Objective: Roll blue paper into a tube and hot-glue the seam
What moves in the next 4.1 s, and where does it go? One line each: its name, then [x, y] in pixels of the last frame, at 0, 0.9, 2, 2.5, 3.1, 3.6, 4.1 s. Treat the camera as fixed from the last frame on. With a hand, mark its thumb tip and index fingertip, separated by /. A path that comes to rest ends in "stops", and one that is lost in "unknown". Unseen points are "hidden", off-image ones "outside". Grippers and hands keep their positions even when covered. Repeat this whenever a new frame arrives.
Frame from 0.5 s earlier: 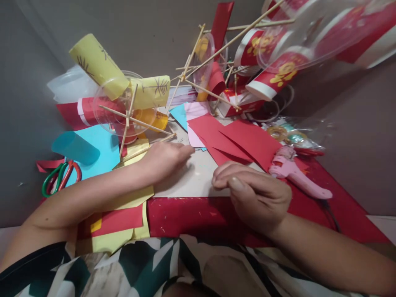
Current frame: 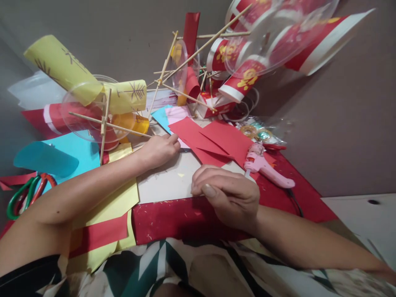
pink paper sheet: [178, 122] [174, 179] [169, 202] [164, 176] [171, 185] [170, 185] [174, 168]
left hand: [172, 148]/[172, 149] [148, 211]/[145, 204] [150, 168]/[147, 170] [149, 172]/[155, 166] [157, 195]/[163, 176] [155, 194]/[164, 184] [158, 179]/[161, 176]
right hand: [201, 188]/[193, 199] [190, 172]/[183, 149] [177, 203]/[168, 192] [177, 178]/[187, 188] [184, 173]/[192, 184] [177, 175]/[183, 182] [186, 165]/[194, 179]

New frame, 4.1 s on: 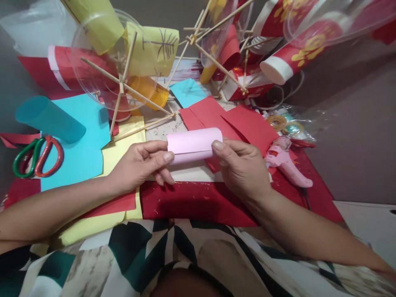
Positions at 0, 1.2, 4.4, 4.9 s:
pink paper sheet: [194, 146] [186, 146] [191, 156] [187, 159]
left hand: [178, 155]/[177, 153] [175, 149]/[176, 153] [186, 158]/[184, 159] unknown
right hand: [212, 143]/[215, 161] [201, 153]/[201, 154] unknown

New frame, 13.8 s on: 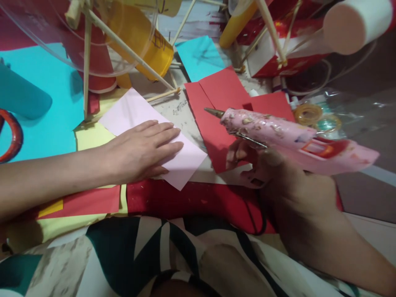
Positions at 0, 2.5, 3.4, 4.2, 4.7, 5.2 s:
pink paper sheet: [152, 136] [133, 136] stops
pink hot glue gun: [291, 144] [264, 107] [255, 154] [245, 150] [248, 150] [248, 151]
left hand: [168, 167]/[181, 148] [212, 253]/[216, 223] [160, 176]/[176, 169] [169, 178]/[180, 165] stops
right hand: [252, 147]/[229, 162] [237, 121]/[234, 142] [227, 165]/[217, 147] [219, 160]/[210, 143] stops

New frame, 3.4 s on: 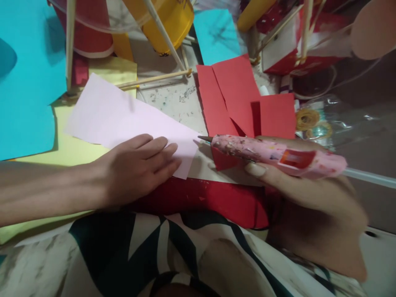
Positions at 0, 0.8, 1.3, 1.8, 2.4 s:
pink hot glue gun: [275, 155] [260, 149] [260, 149] [259, 150] [258, 153]
left hand: [158, 170]/[176, 163] [168, 173]/[180, 159] stops
right hand: [240, 164]/[228, 143] [228, 158]/[219, 138] [228, 156]/[217, 135] [227, 159]/[217, 139] [225, 160]/[214, 144]

